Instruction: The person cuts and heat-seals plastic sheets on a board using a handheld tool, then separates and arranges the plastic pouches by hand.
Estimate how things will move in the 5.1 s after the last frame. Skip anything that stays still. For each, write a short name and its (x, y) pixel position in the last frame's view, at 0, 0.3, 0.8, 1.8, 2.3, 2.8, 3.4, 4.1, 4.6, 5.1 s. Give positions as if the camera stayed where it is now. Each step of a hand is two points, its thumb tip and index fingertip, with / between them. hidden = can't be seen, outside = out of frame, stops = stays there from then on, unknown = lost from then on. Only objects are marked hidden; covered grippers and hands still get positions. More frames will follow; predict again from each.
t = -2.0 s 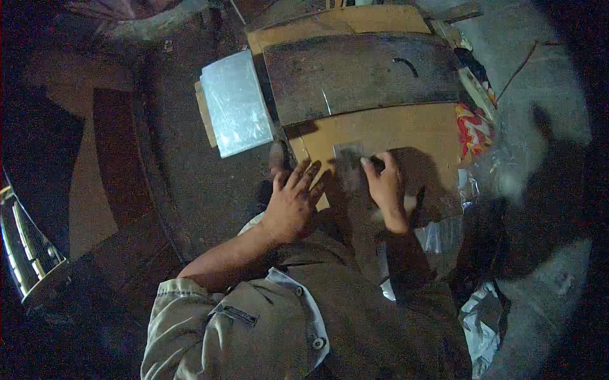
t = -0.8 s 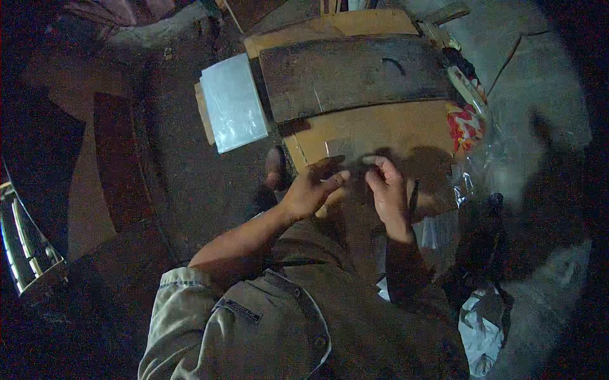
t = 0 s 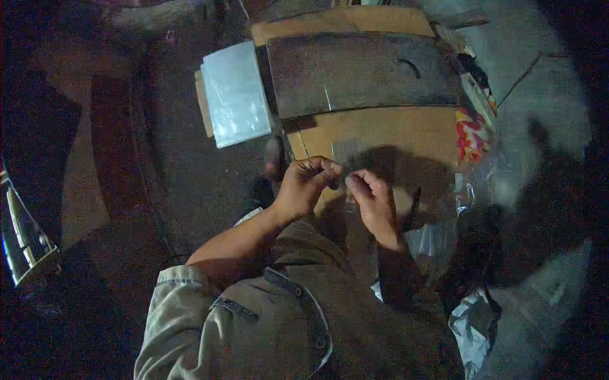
curved black smoldering stick: (411, 66) (411, 66) (411, 66) (411, 66) (413, 66) (414, 65) (344, 102) (378, 83) (412, 79) (414, 82)
small clear plastic strip: (344, 178) (340, 158) (342, 123) (338, 107) (338, 107) (338, 107) (339, 109) (337, 107) stops
left hand: (337, 170)/(339, 174) (326, 151)/(327, 150) (338, 182)/(335, 136) (346, 158)/(337, 116) (339, 164)/(337, 117) (332, 157)/(337, 125) (327, 156)/(337, 130) (337, 154)/(338, 123) (344, 162)/(346, 130) (323, 170)/(311, 149)
right hand: (347, 180)/(346, 183) (346, 164)/(345, 164) (345, 125)/(344, 125) (346, 119)/(346, 118) (413, 68)/(426, 69) (415, 71)/(421, 72) (355, 104)/(356, 98) (383, 88)/(386, 85) (413, 91)/(421, 90) (334, 116)/(339, 117)

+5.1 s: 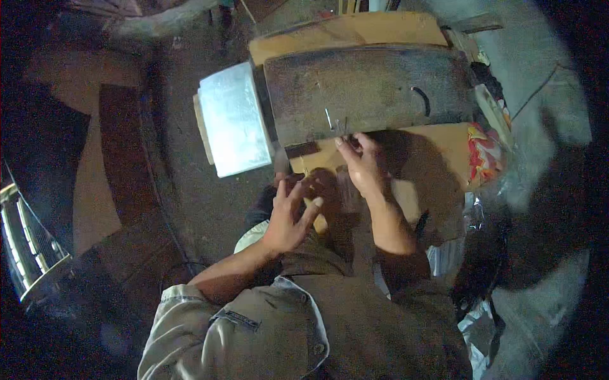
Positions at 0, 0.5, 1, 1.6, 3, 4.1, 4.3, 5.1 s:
small clear plastic strip: (339, 129) (339, 203) hidden hidden hidden hidden hidden hidden
large clear plastic sheet: (331, 97) (321, 177) (292, 267) (221, 329) (141, 332) (493, 244) (532, 219) (487, 209)
left hand: (321, 202)/(311, 178) (303, 182)/(332, 174) (226, 276)/(274, 276) (186, 322)/(222, 323) (130, 323)/(146, 329) (143, 289)/(158, 296) (166, 280)/(180, 286) (284, 243)/(290, 248)
right hand: (335, 143)/(341, 143) (345, 222)/(345, 220) (358, 283)/(355, 275) (260, 359)/(267, 342) (165, 352)/(168, 345) (567, 221)/(562, 205) unknown

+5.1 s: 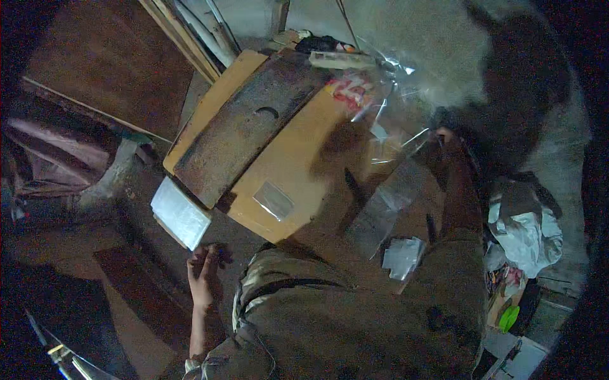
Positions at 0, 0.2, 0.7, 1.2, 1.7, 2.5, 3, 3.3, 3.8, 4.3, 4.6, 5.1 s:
large clear plastic sheet: (400, 119) (394, 120) (382, 115) (388, 106) (390, 96) stops
bunch of translucent plastic pouches: (388, 205) (388, 205) (388, 205) (388, 205) (388, 205) (388, 205) (388, 205) (388, 205) (394, 201) (382, 214) (322, 250) (264, 271)
left hand: (211, 248)/(220, 251) (218, 248)/(225, 247) (222, 244)/(231, 242) (229, 250)/(233, 247) (230, 254)/(232, 247) (230, 249)/(237, 247) (229, 257)/(233, 253) (224, 262)/(229, 260) (221, 267)/(227, 264) (225, 268)/(233, 265) (263, 258)/(274, 252) (274, 260)/(276, 246)
right hand: (437, 134)/(434, 137) (433, 135)/(435, 137) (383, 145)/(387, 135) (377, 119)/(387, 94) (383, 119)/(392, 96) (364, 135)/(371, 116) (381, 164)/(384, 155) (401, 203)/(410, 206) (397, 202)/(403, 198) (408, 202)/(406, 198) (371, 235)/(373, 225) (319, 261)/(325, 241)

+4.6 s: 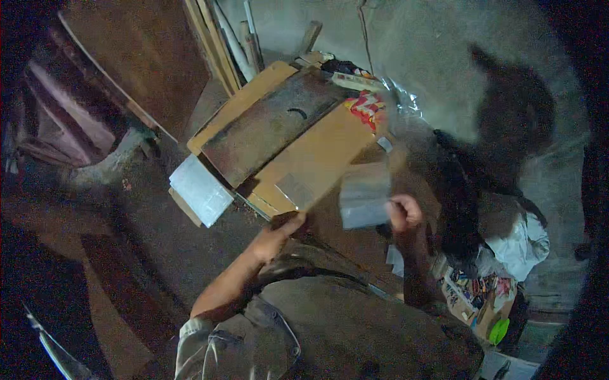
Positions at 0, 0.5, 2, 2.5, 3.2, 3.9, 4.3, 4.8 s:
bunch of translucent plastic pouches: (365, 196) (325, 202) (352, 207) (365, 212) (343, 196) (327, 201) stops
large clear plastic sheet: hidden hidden hidden hidden (480, 203) (335, 188) (290, 187) (272, 220)
left hand: (303, 216)/(306, 219) (316, 214)/(318, 203) (316, 198)/(309, 194) (345, 222)/(345, 222) (321, 205)/(319, 196) (310, 192)/(326, 197) (275, 202)/(275, 205) (278, 221)/(276, 233)
right hand: (390, 206)/(391, 199) (350, 222)/(356, 206) (366, 209)/(366, 207) (352, 217)/(346, 213) (487, 195)/(488, 193) (364, 194)/(360, 193) (333, 193)/(338, 180) (285, 247)/(283, 206)

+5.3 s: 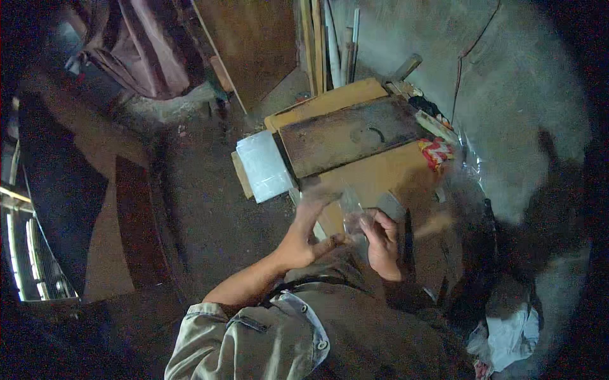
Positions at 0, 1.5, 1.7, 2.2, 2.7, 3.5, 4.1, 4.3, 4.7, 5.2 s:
large clear plastic sheet: (341, 214) (340, 194) (323, 196) (316, 207) (305, 184) (334, 157) (327, 83) (328, 133) (328, 144) (322, 141)
left hand: (336, 239)/(332, 197) (287, 191)/(295, 204) (279, 184)/(289, 196) (266, 174)/(277, 185) (243, 161)/(255, 167) (293, 145)/(265, 125) (285, 99)/(280, 81) (300, 140)/(295, 123) (320, 166)/(310, 140) (319, 166)/(303, 144)
right hand: (362, 219)/(356, 218) (382, 183)/(384, 174) (348, 214)/(357, 195) (340, 226)/(349, 200) (358, 225)/(353, 224) (375, 130)/(376, 122) (377, 72)/(371, 60) (364, 120)/(360, 110) (353, 140)/(352, 128) (334, 150)/(335, 130)

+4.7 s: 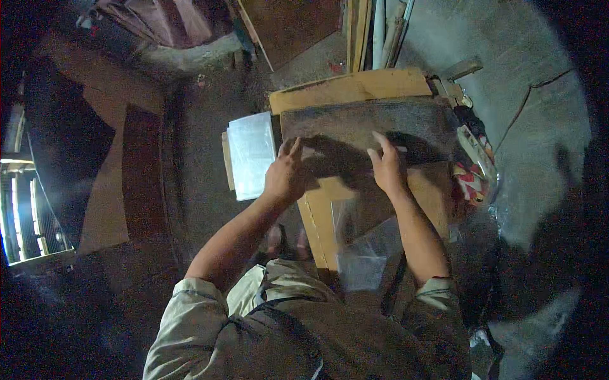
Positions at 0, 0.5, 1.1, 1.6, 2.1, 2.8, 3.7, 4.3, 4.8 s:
small clear plastic strip: hidden hidden hidden hidden hidden (378, 236) (355, 227) (347, 235) (338, 235)
left hand: (316, 176)/(311, 140) (315, 175)/(302, 144) (318, 190)/(310, 157) (319, 192)/(309, 156) (320, 195)/(313, 158) (321, 266)/(326, 249) (331, 251)/(329, 231) (335, 234)/(338, 233) (330, 228)/(333, 227)
right hand: (370, 149)/(373, 132) (342, 156)/(349, 131) (346, 147)/(346, 124) (351, 164)/(353, 144) (350, 157)/(353, 136) (377, 244)/(387, 234) (360, 224)/(368, 219) (346, 246)/(358, 223) (345, 241)/(344, 240)

